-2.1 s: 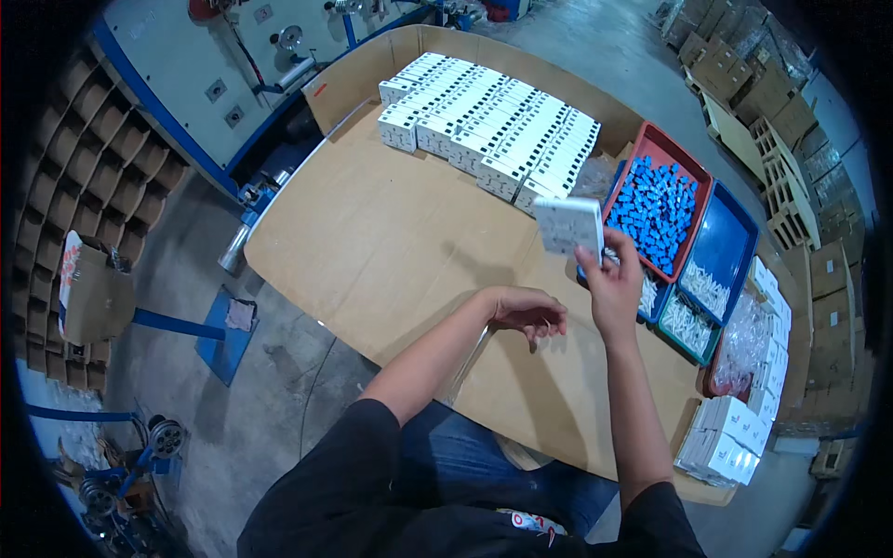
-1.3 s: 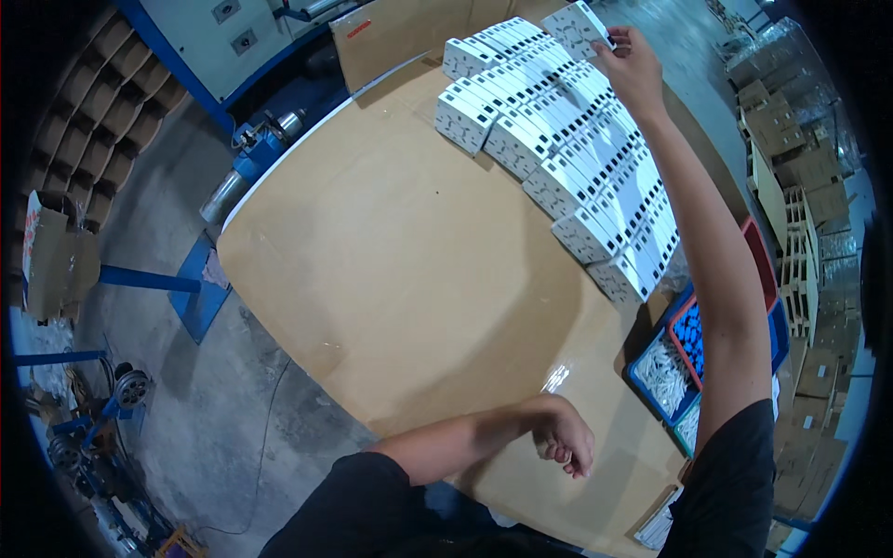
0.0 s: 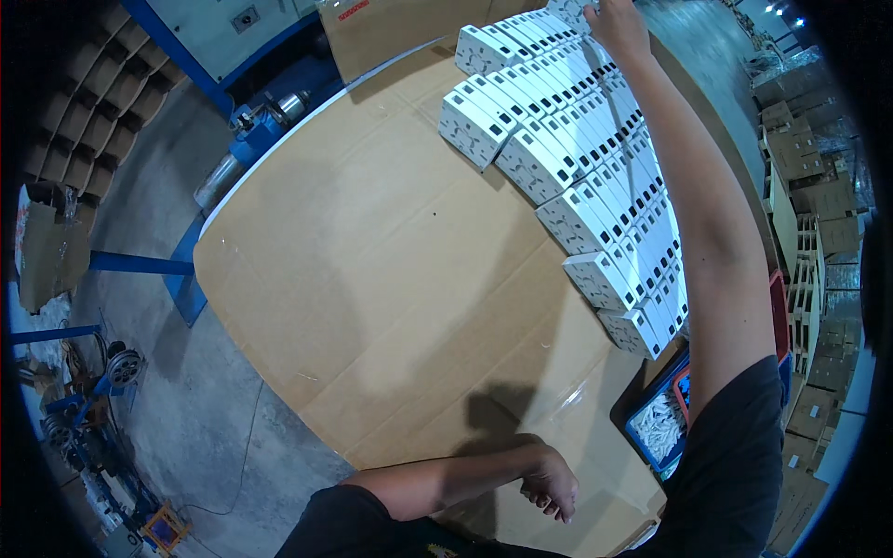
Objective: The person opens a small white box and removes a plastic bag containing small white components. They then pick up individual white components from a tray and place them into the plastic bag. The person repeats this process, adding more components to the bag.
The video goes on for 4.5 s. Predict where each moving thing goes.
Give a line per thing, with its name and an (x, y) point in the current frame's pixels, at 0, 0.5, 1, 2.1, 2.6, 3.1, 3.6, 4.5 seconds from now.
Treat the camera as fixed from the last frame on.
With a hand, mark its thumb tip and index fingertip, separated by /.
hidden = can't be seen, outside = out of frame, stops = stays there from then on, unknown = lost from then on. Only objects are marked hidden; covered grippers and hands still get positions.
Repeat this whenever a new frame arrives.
left hand: (565, 523)/(551, 518) (563, 522)/(550, 517) (563, 507)/(551, 508) (484, 504)/(481, 523) (504, 499)/(507, 506) (496, 494)/(503, 498) (504, 507)/(505, 509) (549, 538)/(562, 533)
right hand: (592, 8)/outside (591, 13)/outside (639, 202)/(652, 188) (566, 526)/(563, 525) (555, 523)/(551, 519) (566, 543)/(564, 536) (578, 542)/(572, 537) (700, 537)/(701, 532)

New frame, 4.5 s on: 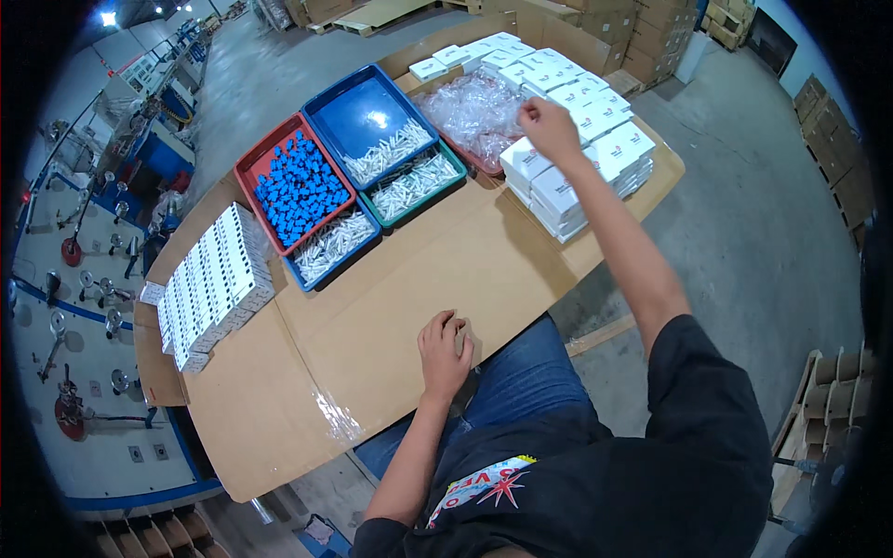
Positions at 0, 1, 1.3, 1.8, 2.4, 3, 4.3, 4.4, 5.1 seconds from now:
small white printed box: hidden (544, 83) (538, 81) (498, 58) (455, 219) (398, 388) (371, 372) stops
left hand: (467, 337)/(462, 323) (467, 340)/(461, 326) (468, 341)/(461, 326) (468, 338)/(461, 323) (468, 334)/(460, 319) (363, 382)/(403, 363) (360, 370)/(382, 351) (363, 369)/(384, 351) (368, 369)/(387, 356)
right hand: (521, 114)/(523, 113) (539, 94)/(550, 80) (538, 93)/(550, 78) (499, 82)/(511, 48) (456, 247)/(487, 180) (425, 401)/(400, 370) (386, 392)/(362, 352) (388, 389)/(364, 350) (395, 385)/(371, 352)

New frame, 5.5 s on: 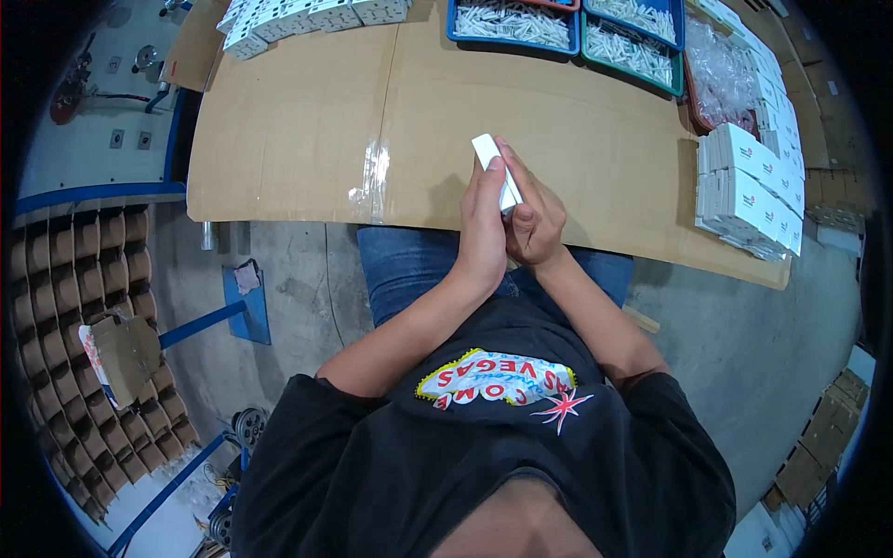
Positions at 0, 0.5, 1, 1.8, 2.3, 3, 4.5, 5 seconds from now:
left hand: (490, 162)/(510, 162) (488, 159)/(507, 155) (468, 153)/(489, 161) (491, 166)/(483, 134) (489, 155)/(526, 165) (494, 159)/(527, 174) (468, 146)/(514, 164) (465, 149)/(518, 169)
right hand: (520, 202)/(506, 149) (522, 194)/(503, 149) (549, 157)/(535, 168) (522, 176)/(517, 139) (499, 196)/(511, 145) (512, 191)/(513, 150) (559, 153)/(537, 153) (557, 154)/(534, 158)

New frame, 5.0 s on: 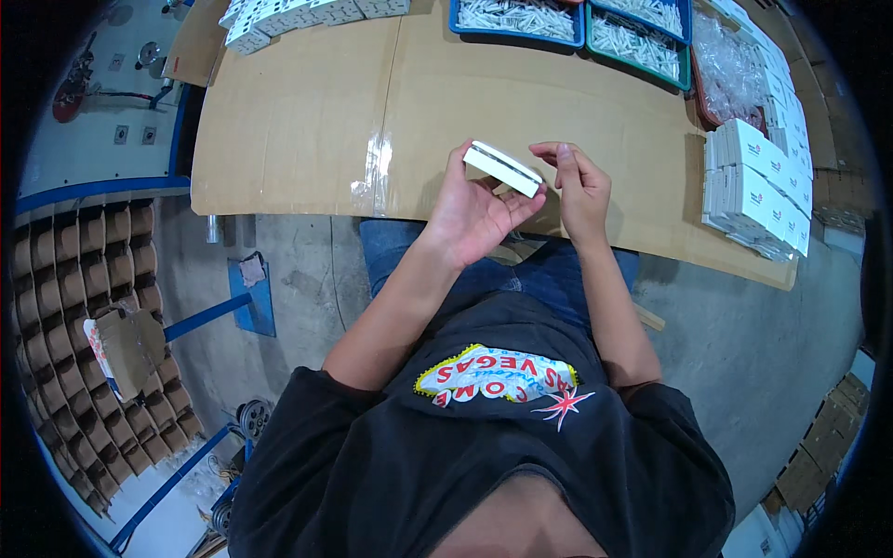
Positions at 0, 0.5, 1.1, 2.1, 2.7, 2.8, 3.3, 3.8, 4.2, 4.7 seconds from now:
small white printed box: (504, 167) (513, 169) (535, 174) (495, 162) (510, 157) (517, 161) stops
left hand: (467, 141)/(521, 162) (492, 152)/(518, 145) (515, 167)/(510, 139) (481, 148)/(509, 158) (527, 183)/(480, 123) (534, 191)/(489, 123) (505, 148)/(526, 154) (511, 151)/(525, 147) (518, 156)/(526, 142) (519, 157)/(528, 150)
right hand: (561, 147)/(538, 151) (562, 148)/(538, 151) (535, 176)/(534, 136) (508, 183)/(504, 154) (532, 165)/(524, 132) (532, 165)/(525, 131) (520, 185)/(520, 135) (528, 180)/(520, 138) (540, 184)/(524, 141) (545, 183)/(523, 144)

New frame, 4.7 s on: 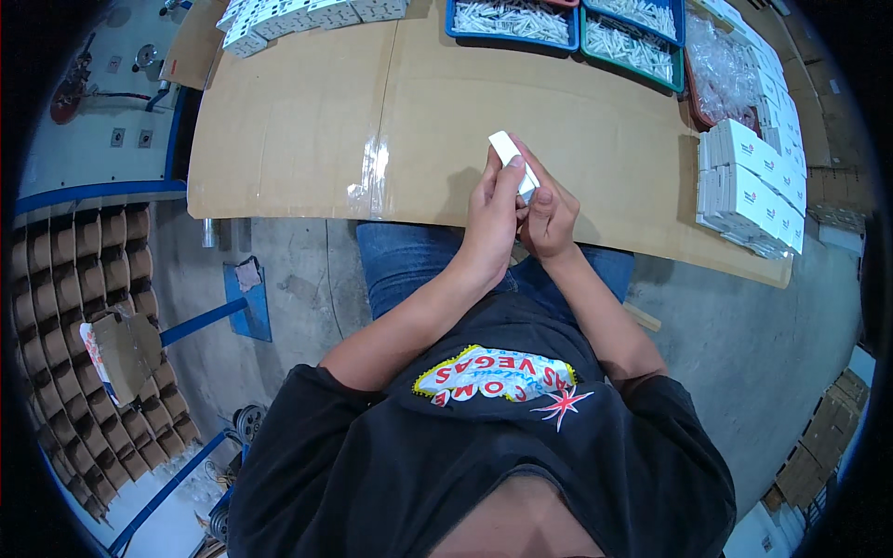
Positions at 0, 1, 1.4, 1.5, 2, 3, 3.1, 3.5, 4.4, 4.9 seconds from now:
left hand: (514, 159)/(524, 152) (485, 153)/(504, 162) (485, 154)/(501, 158) (486, 154)/(501, 158) (490, 154)/(502, 164) (508, 168)/(485, 141) (515, 174)/(487, 137) (538, 197)/(491, 127) (548, 223)/(499, 125) (548, 222)/(495, 128)
right hand: (541, 184)/(519, 147) (557, 152)/(534, 155) (548, 155)/(530, 162) (550, 154)/(530, 162) (555, 153)/(529, 165) (554, 153)/(527, 165) (554, 153)/(527, 163) (532, 165)/(517, 136) (544, 184)/(532, 135) (550, 181)/(532, 138)

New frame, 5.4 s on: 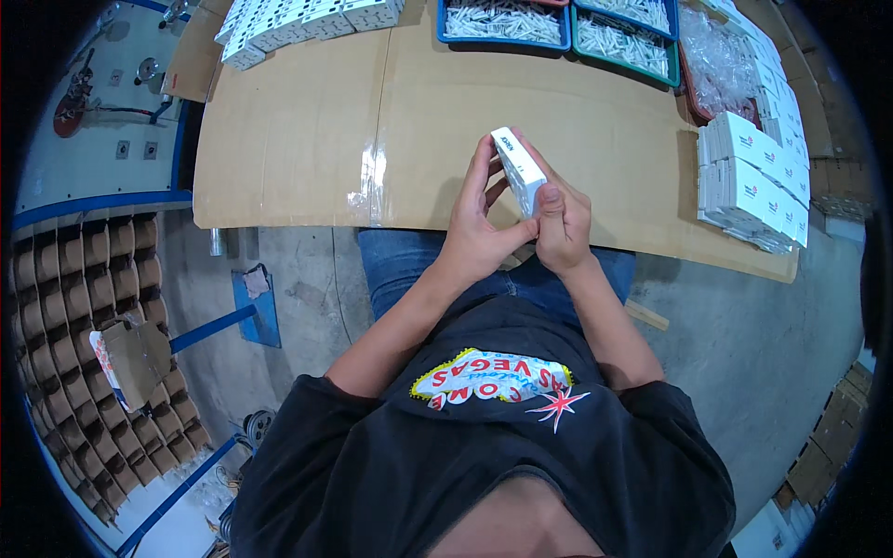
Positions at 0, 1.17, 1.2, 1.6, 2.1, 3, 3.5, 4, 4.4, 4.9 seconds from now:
small white printed box: (519, 170) (518, 167) (518, 166) (503, 165) (503, 165) (495, 169) (515, 169) (518, 174) (518, 170) (512, 165)
left hand: (542, 226)/(486, 135) (534, 209)/(488, 133) (532, 206)/(488, 132) (515, 176)/(491, 132) (507, 167)/(487, 133) (509, 172)/(481, 127) (528, 204)/(498, 130) (533, 215)/(498, 131) (531, 213)/(491, 122) (521, 177)/(489, 130)
right hand: (548, 183)/(522, 141) (541, 166)/(519, 140) (539, 166)/(519, 140) (533, 161)/(519, 143) (515, 179)/(511, 152) (514, 181)/(501, 147) (521, 178)/(517, 138) (543, 182)/(521, 143) (538, 167)/(518, 149) (516, 188)/(516, 140)

